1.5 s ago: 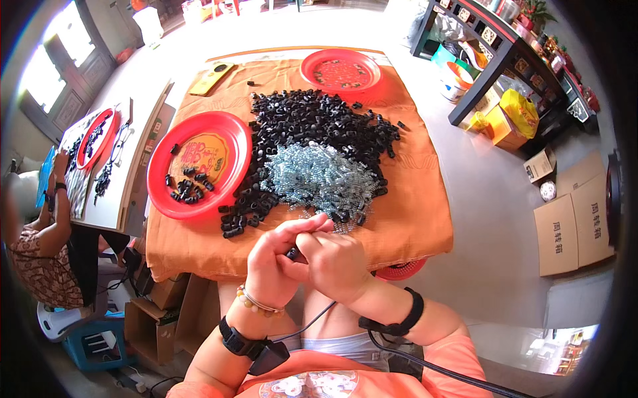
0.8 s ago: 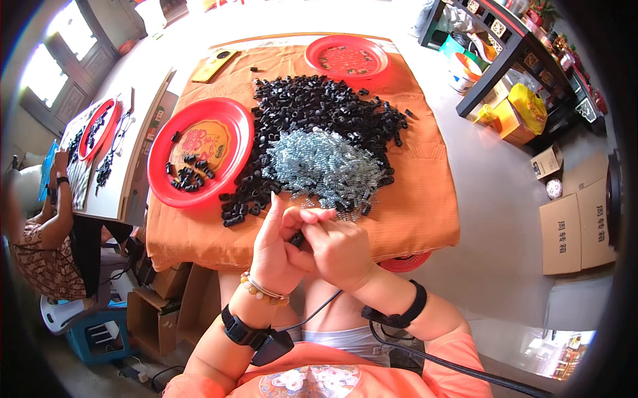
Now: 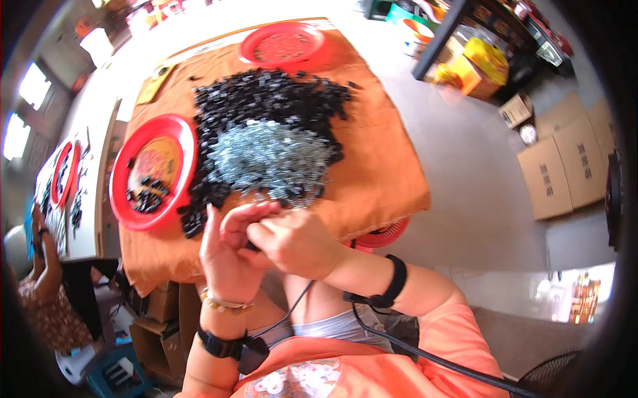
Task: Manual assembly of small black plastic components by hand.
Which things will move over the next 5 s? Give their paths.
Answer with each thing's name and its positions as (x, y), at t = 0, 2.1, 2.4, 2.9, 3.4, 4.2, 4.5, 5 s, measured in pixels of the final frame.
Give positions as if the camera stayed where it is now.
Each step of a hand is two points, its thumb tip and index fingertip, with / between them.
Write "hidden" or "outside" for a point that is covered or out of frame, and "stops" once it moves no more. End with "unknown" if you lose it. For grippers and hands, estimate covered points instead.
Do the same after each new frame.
small black plastic component: (251, 245) (266, 254) (266, 252) (266, 251) (266, 250) (259, 253) stops
left hand: (205, 206)/(255, 209) (258, 251)/(270, 239) (258, 247)/(268, 236) (258, 248)/(270, 237) (258, 246)/(270, 237) (252, 249)/(264, 239) stops
right hand: (245, 253)/(262, 238) (362, 212)/(374, 207) (365, 209)/(377, 203) (366, 204)/(380, 198) (364, 207)/(375, 193) (379, 228)/(381, 220) (373, 221)/(373, 217) (370, 217)/(369, 212)

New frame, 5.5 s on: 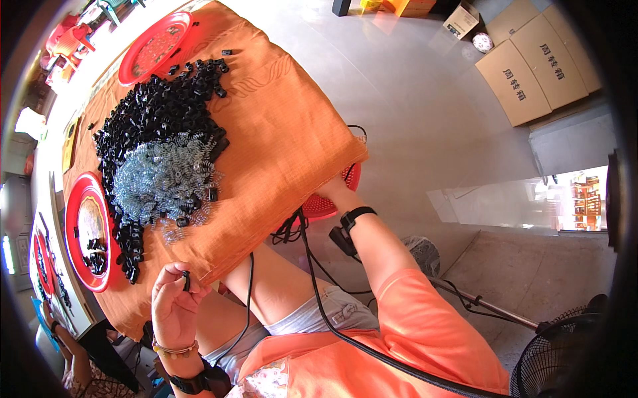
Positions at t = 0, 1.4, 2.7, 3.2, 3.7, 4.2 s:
small black plastic component: (186, 282) (187, 284) (190, 291) (204, 285) (229, 286) (211, 286)
left hand: (176, 279)/(184, 265) (177, 281)/(185, 268) (182, 294)/(185, 275) (205, 292)/(201, 270) (230, 295)/(215, 258) (208, 293)/(194, 249)
right hand: (306, 187)/(310, 163) (311, 182)/(322, 161) (325, 204)/(330, 196) (317, 216)/(321, 211) (232, 301)/(235, 275) (215, 300)/(218, 280)

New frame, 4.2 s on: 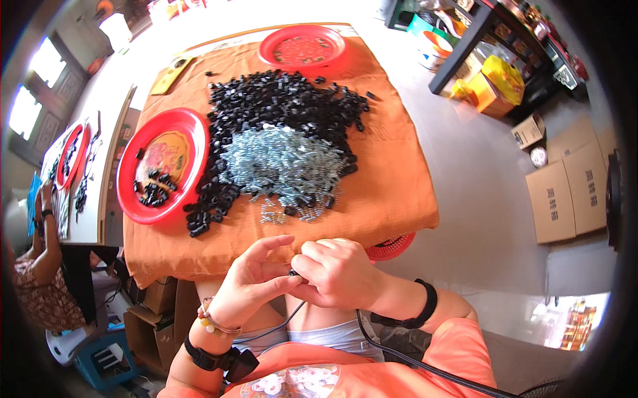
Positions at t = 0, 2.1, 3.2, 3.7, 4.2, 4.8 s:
right hand: (290, 288)/(304, 271) (313, 258)/(300, 234) (313, 256)/(306, 232) (309, 257)/(300, 235) (308, 255)/(300, 235) (305, 254)/(298, 233)

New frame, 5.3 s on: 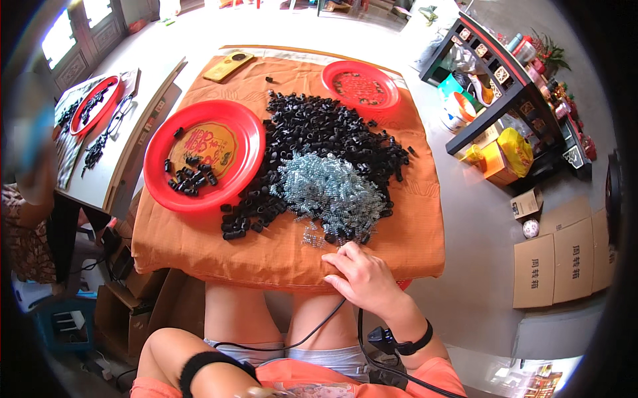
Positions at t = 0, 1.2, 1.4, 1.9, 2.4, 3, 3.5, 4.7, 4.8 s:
small black plastic component: hidden hidden hidden (255, 213) (256, 209) (280, 230) (293, 247) stops
left hand: outside (267, 263)/(272, 247) (253, 227)/(251, 214) (263, 216)/(257, 203) (258, 213)/(255, 203) (279, 235)/(277, 227) (294, 253)/(289, 242) stops
right hand: (327, 279)/(327, 261) (331, 276)/(331, 260) (337, 259)/(338, 251) (349, 237)/(352, 236) (354, 233)/(356, 235) (354, 231)/(356, 230) (346, 238)/(346, 234) (307, 252)/(307, 247) (307, 252)/(307, 247)

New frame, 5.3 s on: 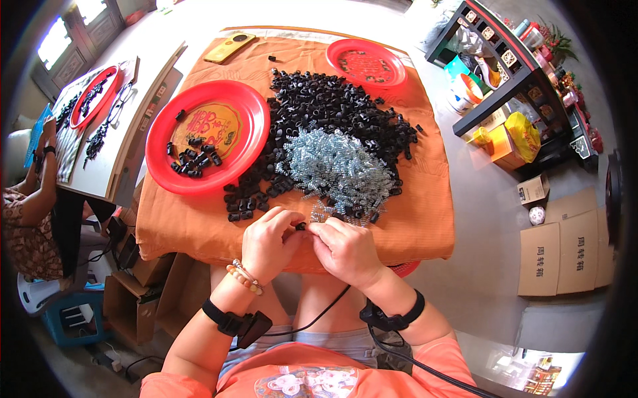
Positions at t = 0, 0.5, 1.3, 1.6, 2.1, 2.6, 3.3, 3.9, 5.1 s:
small black plastic component: (300, 227) (302, 232) (304, 233) (304, 232) (301, 228) (276, 211) (285, 218) (290, 215) (301, 228)
left hand: (301, 233)/(299, 221) (303, 239)/(302, 228) (306, 238)/(304, 228) (306, 238)/(303, 227) (305, 234)/(301, 223) (281, 214)/(278, 208) (288, 225)/(287, 213) (291, 222)/(291, 211) (298, 221)/(301, 220)
right hand: (318, 236)/(315, 228) (364, 220)/(363, 216) (316, 202)/(312, 195) (313, 200)/(313, 195) (306, 196)/(311, 194) (306, 226)/(305, 218) (305, 223)/(308, 220) (299, 208)/(298, 201) (298, 235)/(304, 214)

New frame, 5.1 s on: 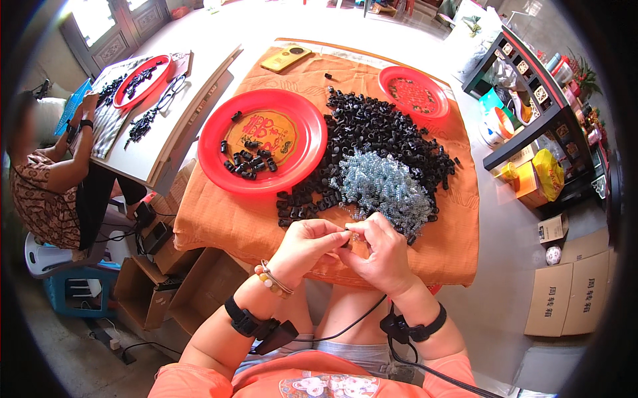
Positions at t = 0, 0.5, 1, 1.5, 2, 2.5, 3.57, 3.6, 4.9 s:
small black plastic component: (346, 242) (342, 251) (346, 253) (340, 241) (330, 244) (329, 246) (343, 246) (344, 246) (339, 255)
left hand: (344, 234)/(346, 234) (339, 239)/(343, 244) (344, 241)/(346, 246) (329, 214)/(354, 218) (315, 203)/(345, 227) (317, 202)/(337, 230) (341, 236)/(348, 239) (341, 236)/(347, 239) (332, 245)/(340, 242)
right hand: (341, 248)/(351, 228) (334, 260)/(347, 237) (330, 262)/(358, 247) (322, 251)/(349, 240) (320, 247)/(340, 240) (319, 249)/(337, 241) (336, 251)/(349, 227) (335, 251)/(349, 228) (329, 270)/(336, 235)

